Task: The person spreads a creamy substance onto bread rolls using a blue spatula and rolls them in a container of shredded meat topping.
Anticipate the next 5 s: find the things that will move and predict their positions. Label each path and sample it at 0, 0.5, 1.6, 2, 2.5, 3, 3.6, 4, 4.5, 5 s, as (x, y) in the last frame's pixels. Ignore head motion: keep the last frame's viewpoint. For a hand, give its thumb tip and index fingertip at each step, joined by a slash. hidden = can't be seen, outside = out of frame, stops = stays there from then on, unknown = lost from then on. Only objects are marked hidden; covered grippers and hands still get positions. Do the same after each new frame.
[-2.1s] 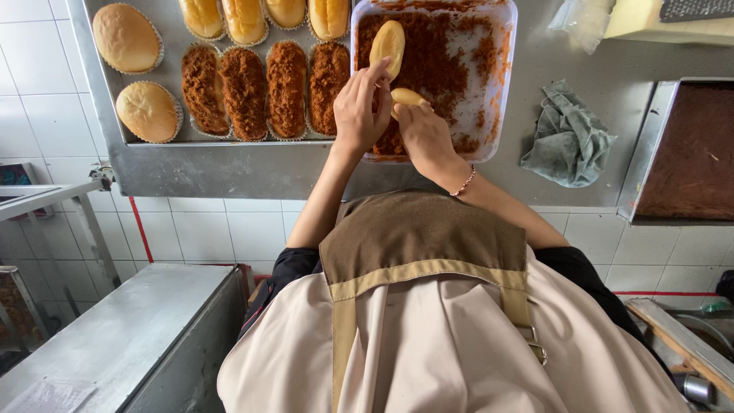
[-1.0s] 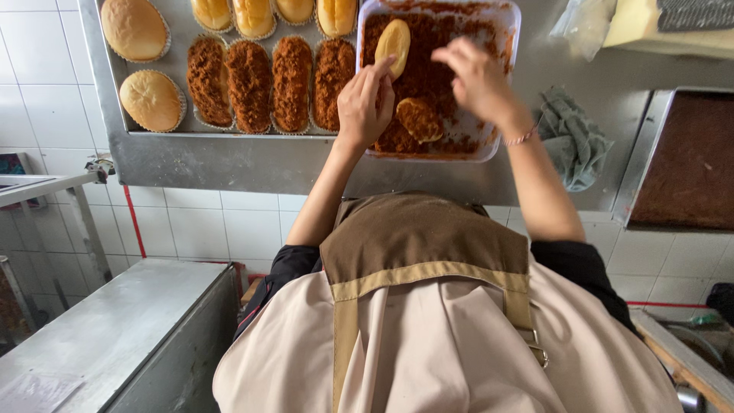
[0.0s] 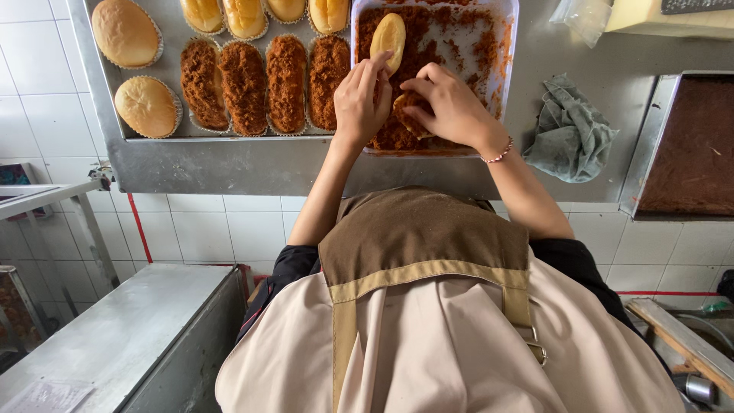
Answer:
small oval bread roll: (412, 114) (410, 116) (418, 120) (409, 131) (423, 96) (401, 97) (429, 114) (423, 73) hidden hidden
left hand: (381, 75)/(387, 52) (381, 73)/(386, 53) (399, 93)/(398, 76) (389, 89)/(392, 73) (389, 88)/(392, 73) (383, 81)/(383, 64) (360, 86)/(348, 57) (425, 98)/(383, 28) unknown
right hand: (404, 112)/(407, 89) (418, 112)/(407, 98) (416, 113)/(433, 95) (418, 122)/(417, 120) (428, 105)/(429, 98) (384, 114)/(387, 97) (438, 114)/(447, 113) (447, 104)/(446, 92) (458, 76)/(456, 64) (413, 58)/(409, 50)

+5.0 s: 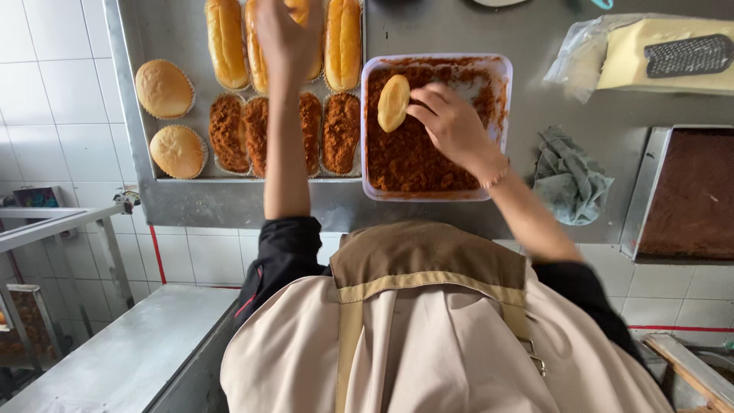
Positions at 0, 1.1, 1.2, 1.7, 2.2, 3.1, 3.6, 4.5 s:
small oval bread roll: (393, 103) (417, 119) (426, 107) (400, 130) (414, 106) (412, 124) (419, 130) (445, 150)
right hand: (416, 116)/(412, 110) (413, 124)/(421, 127) (423, 118)/(432, 123) (397, 141)/(401, 146) (404, 127)/(404, 121) (397, 141)/(402, 138) (417, 125)/(409, 121) (461, 147)/(456, 139)

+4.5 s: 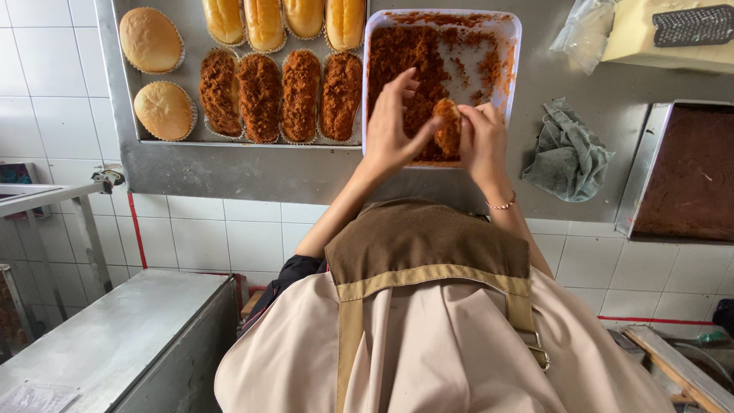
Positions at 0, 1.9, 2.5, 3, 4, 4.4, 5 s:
small oval bread roll: (447, 126) outside stops
small oval bread roll: hidden outside outside (501, 78) (476, 116) (458, 125) (431, 73)
light blue spatula brush: hidden outside outside (527, 10) (578, 84) (571, 85) (483, 111)
left hand: (435, 118)/(408, 71) outside outside (456, 26)/outside (433, 62)/(445, 62) (432, 79)/(434, 77) (405, 61)/(407, 58)
right hand: (467, 115)/(461, 107) outside outside (588, 37)/(576, 33) (670, 91)/(657, 92) (662, 87)/(641, 91) (555, 128)/(555, 120)

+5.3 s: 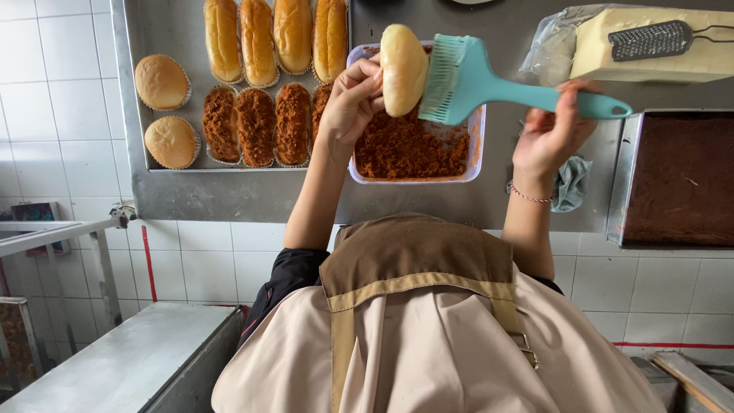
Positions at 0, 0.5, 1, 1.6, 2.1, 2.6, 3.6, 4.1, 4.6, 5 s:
small oval bread roll: (403, 70) (420, 104) (416, 98) (399, 76) (356, 97) (373, 81) stops
small oval bread roll: hidden hidden hidden hidden hidden outside outside (429, 66) (422, 82) (414, 82)
light blue spatula brush: (499, 89) (490, 78) (497, 67) (496, 85) (532, 95) (569, 20) outside (509, 68) (532, 83) (520, 83)
left hand: (379, 74)/(380, 75) (398, 103)/(399, 101) (391, 97)/(392, 95) (383, 85)/(378, 84) (368, 57)/(362, 62) outside outside (407, 63)/(428, 55) (405, 86)/(408, 84) (403, 89)/(403, 80)
right hand: (564, 98)/(559, 96) (566, 57)/(558, 56) (569, 43)/(562, 46) (554, 87)/(546, 85) (601, 98)/(598, 93) (630, 22)/(622, 25) outside (567, 66)/(555, 71) (608, 66)/(594, 76) (585, 77)/(576, 79)

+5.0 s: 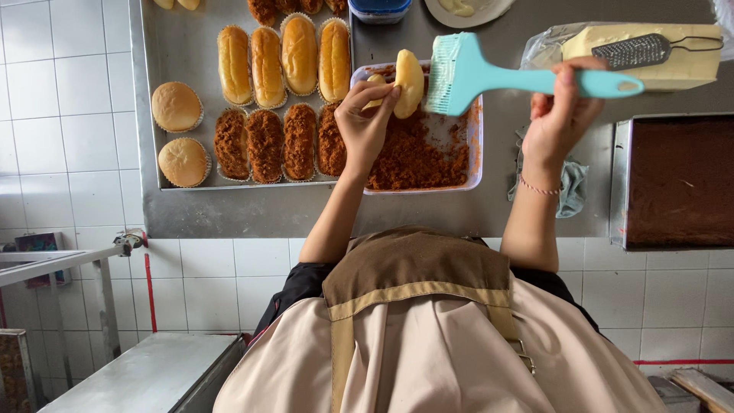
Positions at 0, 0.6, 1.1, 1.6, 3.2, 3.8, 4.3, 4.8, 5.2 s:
small oval bread roll: (408, 83) (408, 84) (406, 83) (401, 108) (377, 157) stops
small oval bread roll: (189, 3) hidden hidden hidden hidden (239, 12) (420, 22) (409, 59) (409, 63)
light blue spatula brush: (505, 78) (487, 87) (485, 104) (493, 83) (552, 61) outside (504, 14) (500, 57) (510, 52)
left hand: (398, 92)/(398, 84) (397, 88)/(398, 84) (385, 87)/(388, 85) (382, 104)/(387, 105) unknown
right hand: (562, 68)/(555, 72) (552, 87)/(546, 89) (539, 106)/(534, 103) (563, 65)/(553, 67) (606, 58)/(599, 64) outside (583, 7)/(572, 10) (580, 42)/(565, 51) (597, 30)/(586, 35)

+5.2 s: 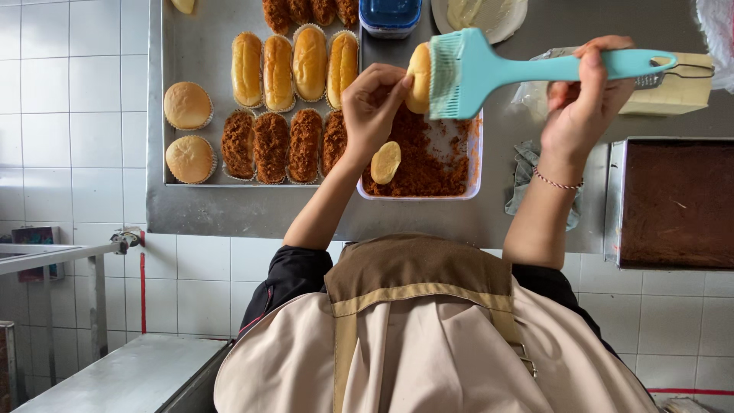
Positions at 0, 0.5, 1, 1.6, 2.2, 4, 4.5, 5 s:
small oval bread roll: (421, 78) (418, 69) (412, 66) (418, 96) (396, 79) (411, 116) stops
light blue spatula brush: (518, 71) (494, 106) (486, 133) (534, 96) (458, 141) (584, 120) (567, 104) (566, 110)
left hand: (409, 80)/(411, 80) (408, 76)/(409, 75) (387, 67)/(393, 67) (406, 97)/(407, 95) (378, 87)/(383, 88) (377, 63)/(378, 57) unknown
right hand: (599, 56)/(588, 61) (556, 116)/(552, 115) (548, 151)/(549, 143) (605, 80)/(594, 89) (507, 171)/(510, 159) (641, 136)/(629, 128) (618, 107)/(608, 111) (618, 111)/(607, 113)

